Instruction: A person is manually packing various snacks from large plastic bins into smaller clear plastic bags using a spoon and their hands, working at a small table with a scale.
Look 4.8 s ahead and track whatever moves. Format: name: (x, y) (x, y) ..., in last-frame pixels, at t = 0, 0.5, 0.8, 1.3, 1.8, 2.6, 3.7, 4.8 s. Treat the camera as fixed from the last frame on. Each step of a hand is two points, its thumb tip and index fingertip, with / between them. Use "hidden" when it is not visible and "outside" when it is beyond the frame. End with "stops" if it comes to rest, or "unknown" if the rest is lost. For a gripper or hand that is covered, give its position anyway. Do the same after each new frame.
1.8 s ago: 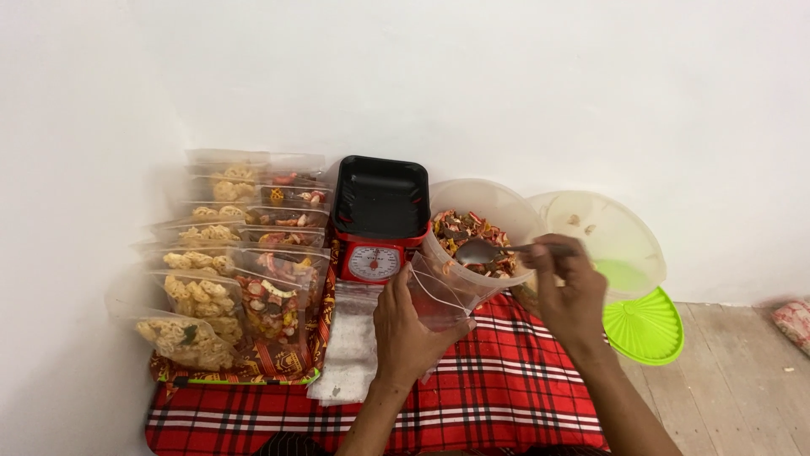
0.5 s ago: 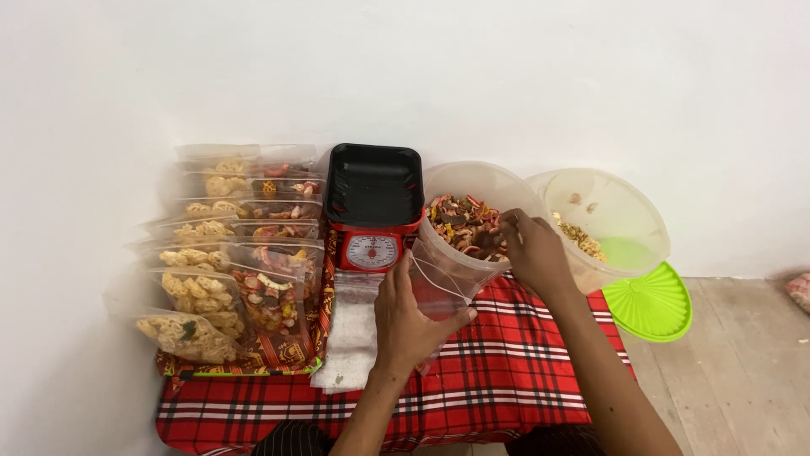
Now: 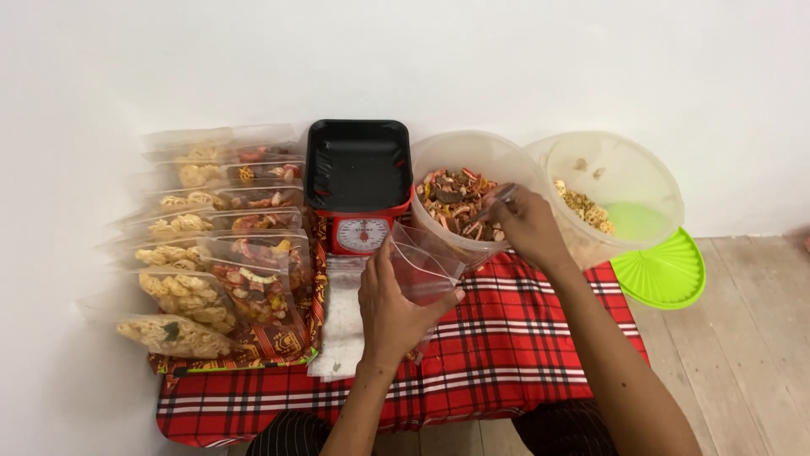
metal spoon: (486, 212) (498, 196) (502, 194) (514, 192) (450, 235) (481, 196) (492, 194) (505, 194)
right hand: (486, 203)/(478, 200) (516, 183)/(508, 176) (521, 179)/(520, 167) (535, 176)/(533, 164) (463, 218)/(455, 220) (485, 192)/(476, 191) (513, 179)/(505, 176) (523, 193)/(513, 187)

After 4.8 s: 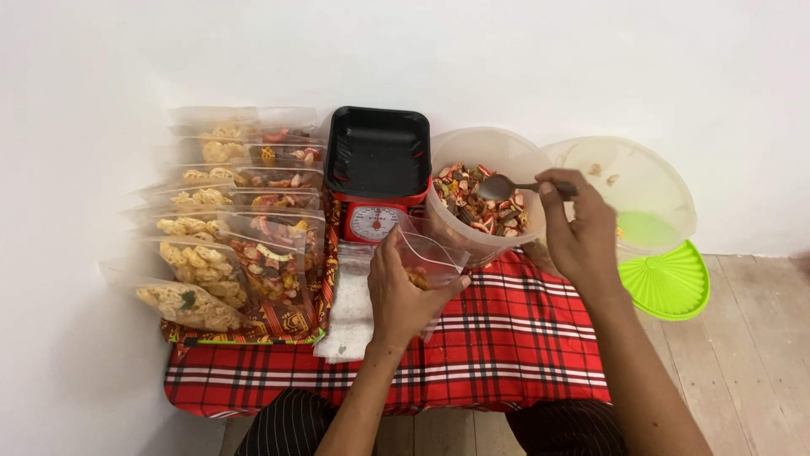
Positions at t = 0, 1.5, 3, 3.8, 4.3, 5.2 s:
metal spoon: (525, 187) (525, 229) stops
clear zip bag for colorful snack mix: (430, 263) (438, 287) (435, 282) (436, 275) (429, 276) (432, 266)
left hand: (467, 285)/(398, 225) (441, 290)/(434, 267) (444, 292)/(440, 280) (426, 284)/(432, 277) (427, 289)/(429, 284) (428, 287)/(423, 263)
right hand: (542, 189)/(532, 182) (464, 305)/(453, 284) (449, 306)/(445, 295) (457, 306)/(446, 296) (463, 309)/(452, 302) (457, 302)/(441, 287)

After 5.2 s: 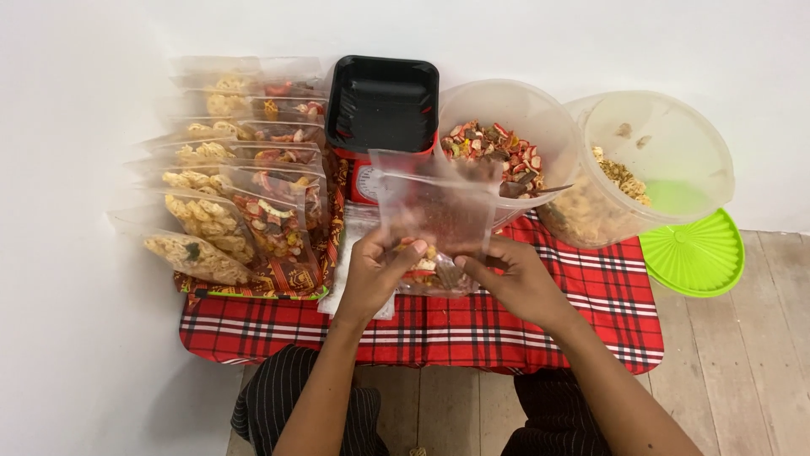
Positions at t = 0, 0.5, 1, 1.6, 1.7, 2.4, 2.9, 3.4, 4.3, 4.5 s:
metal spoon: (537, 191) (537, 191) (537, 191) (537, 191) (537, 191) (537, 191) (537, 191) (538, 180) (517, 180) (517, 181)
clear zip bag for colorful snack mix: (434, 225) (437, 234) (428, 222) (422, 200) (418, 198) (396, 241) (398, 246) (399, 251) (400, 239) (405, 239)
left hand: (427, 247)/(425, 223) (426, 238)/(427, 226) (428, 237)/(426, 232) (427, 238)/(427, 230) (423, 233)/(424, 226) (448, 260)/(356, 189) (447, 267)/(357, 192) (448, 278)/(367, 192) (448, 257)/(363, 179) (454, 259)/(370, 182)
right hand: (459, 264)/(443, 248) (453, 258)/(443, 243) (452, 254)/(442, 251) (455, 261)/(439, 238) (458, 264)/(443, 245) (434, 292)/(434, 283) (515, 235)/(522, 208) (552, 179)/(550, 168) (542, 169)/(529, 169) (546, 166)/(536, 157)

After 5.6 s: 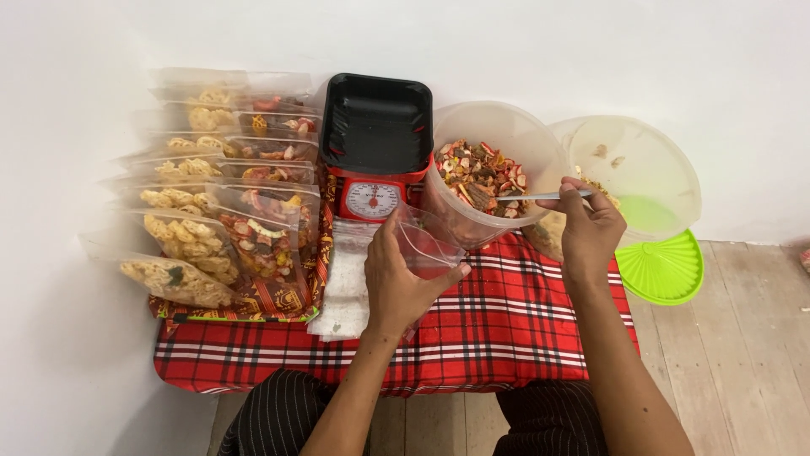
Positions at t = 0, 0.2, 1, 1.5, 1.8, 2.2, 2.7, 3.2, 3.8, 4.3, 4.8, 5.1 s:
metal spoon: (528, 198) (532, 196) (499, 221) (505, 231) (547, 180) (504, 193) (501, 194) (514, 191) (510, 218) (521, 206) stops
left hand: (470, 274)/(396, 206) (470, 273)/(397, 206) (474, 281)/(404, 209) (471, 279)/(402, 209) (471, 278)/(401, 207) (470, 278)/(403, 208) (470, 277)/(401, 206) (470, 277)/(402, 208) (467, 274)/(397, 207) (468, 273)/(399, 206) (461, 263)/(381, 205) (425, 243)/(365, 210)
right hand: (566, 189)/(564, 178) (573, 188)/(573, 178) (537, 206)/(537, 188) (533, 242)/(527, 238) (553, 185)/(551, 177) (514, 183)/(501, 193) (533, 186)/(524, 175) (553, 190)/(547, 175) (559, 210)/(552, 195) (562, 219)/(551, 213) (494, 252)/(490, 218) (431, 288)/(421, 280)

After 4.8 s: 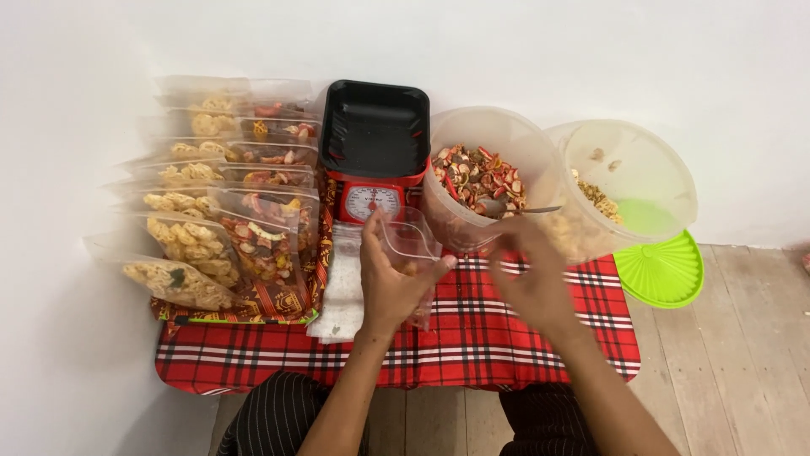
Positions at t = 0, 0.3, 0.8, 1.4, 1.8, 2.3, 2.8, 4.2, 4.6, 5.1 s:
clear zip bag for colorful snack mix: (410, 257) (409, 259) (439, 264) (444, 258) (446, 253) (430, 264) (429, 273) (408, 256) (408, 257) (424, 267)
left hand: (458, 266)/(379, 209) (421, 246)/(364, 214) (426, 259)/(425, 255) (438, 267)/(436, 259) (434, 266)/(435, 256) (425, 256)/(429, 248) (436, 269)/(435, 261) (418, 251)/(413, 242) (417, 248)/(414, 241) (430, 261)/(424, 251)
right hand: (490, 255)/(486, 221) (428, 291)/(419, 283) (441, 275)/(435, 254) (443, 286)/(440, 258) (448, 271)/(444, 250) (440, 274)/(431, 267) (446, 274)/(439, 262) (416, 322)/(411, 275) (425, 317)/(412, 274) (431, 321)/(417, 297)

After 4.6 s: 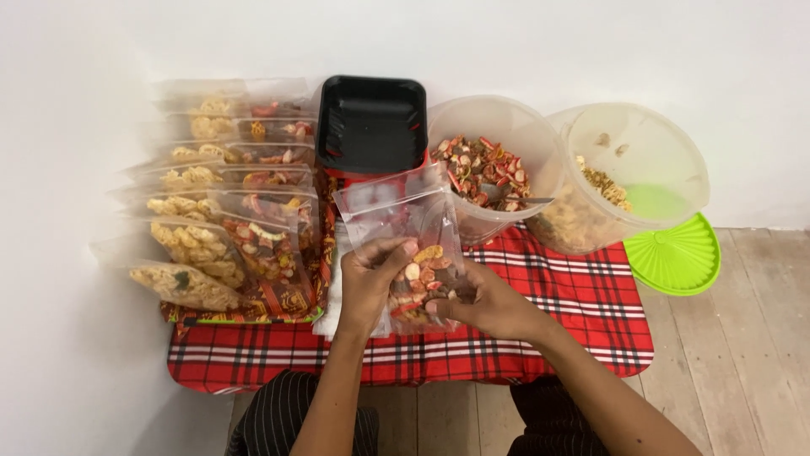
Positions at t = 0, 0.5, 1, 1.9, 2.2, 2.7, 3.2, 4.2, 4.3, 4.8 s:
metal spoon: (518, 199) (518, 199) (518, 199) (516, 193) (507, 190) (508, 182) (503, 192) (517, 187) (522, 185) (523, 192)
clear zip bag for colorful snack mix: (408, 251) (425, 260) (399, 258) (393, 258) (392, 255) (398, 255) (414, 257) (427, 253) stops
left hand: (416, 242)/(414, 235) (431, 254)/(425, 245) (457, 277)/(348, 208) (443, 273)/(348, 204) (441, 271)/(349, 200) (449, 280)/(355, 200) (464, 285)/(383, 201) (470, 278)/(392, 203) stops
right hand: (426, 311)/(413, 268) (433, 314)/(418, 290) (417, 300)/(423, 279) (516, 203)/(518, 191) (509, 180)/(508, 167) (512, 170)/(506, 178) (510, 177)/(504, 187) (557, 176)/(553, 162) (561, 175)/(558, 162) (565, 179)/(559, 162)

